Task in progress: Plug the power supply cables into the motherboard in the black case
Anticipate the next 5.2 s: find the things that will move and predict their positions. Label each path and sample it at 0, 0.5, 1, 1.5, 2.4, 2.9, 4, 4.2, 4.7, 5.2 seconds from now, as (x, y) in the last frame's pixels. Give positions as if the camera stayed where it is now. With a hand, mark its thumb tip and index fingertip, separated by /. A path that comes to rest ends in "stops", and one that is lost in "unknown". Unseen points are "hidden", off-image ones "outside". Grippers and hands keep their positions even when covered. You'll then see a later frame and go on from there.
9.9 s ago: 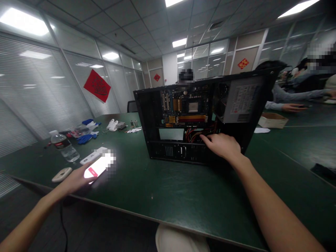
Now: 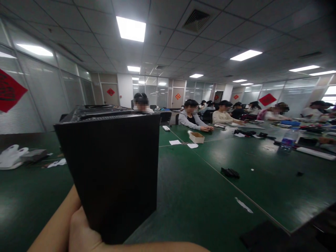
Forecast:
black computer case: hidden hidden hidden (133, 155) (142, 144) (136, 151) stops
multicolored power cable bundle with black connector: (147, 159) (147, 159) (147, 159) (147, 159) (147, 159) (147, 159) (133, 154) (142, 154) (151, 153) (152, 145)

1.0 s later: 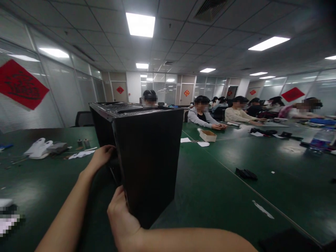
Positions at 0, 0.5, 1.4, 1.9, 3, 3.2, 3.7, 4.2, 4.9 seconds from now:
black computer case: hidden (144, 150) (153, 140) (148, 147) stops
multicolored power cable bundle with black connector: (142, 152) (142, 152) (142, 152) (142, 152) (147, 150) (160, 148) (174, 143) (171, 137) (169, 134)

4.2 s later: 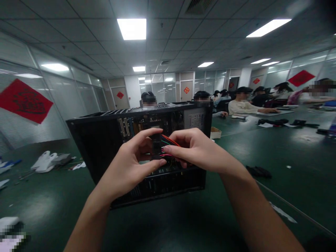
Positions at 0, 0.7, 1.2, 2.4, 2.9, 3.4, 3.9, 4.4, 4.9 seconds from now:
multicolored power cable bundle with black connector: (163, 146) (161, 143) (161, 139) (159, 159) stops
left hand: (166, 161)/(162, 132) (153, 150)/(154, 129) (148, 145)/(152, 137) (152, 156)/(157, 155) (152, 155)/(155, 154) (152, 154)/(154, 154) stops
right hand: (163, 151)/(168, 157) (157, 147)/(159, 154) (169, 133)/(160, 130) (165, 155)/(164, 153) (165, 156)/(164, 154) (164, 157)/(164, 155) (164, 158)/(163, 155) (163, 159)/(163, 157) (164, 161)/(164, 159)

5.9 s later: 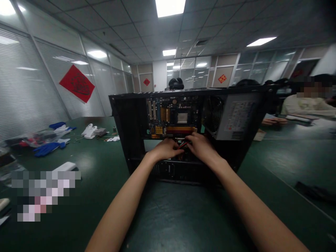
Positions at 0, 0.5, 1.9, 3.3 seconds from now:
left hand: (184, 151)/(180, 154) (182, 150)/(177, 152) (181, 149)/(176, 151) (177, 139)/(176, 139)

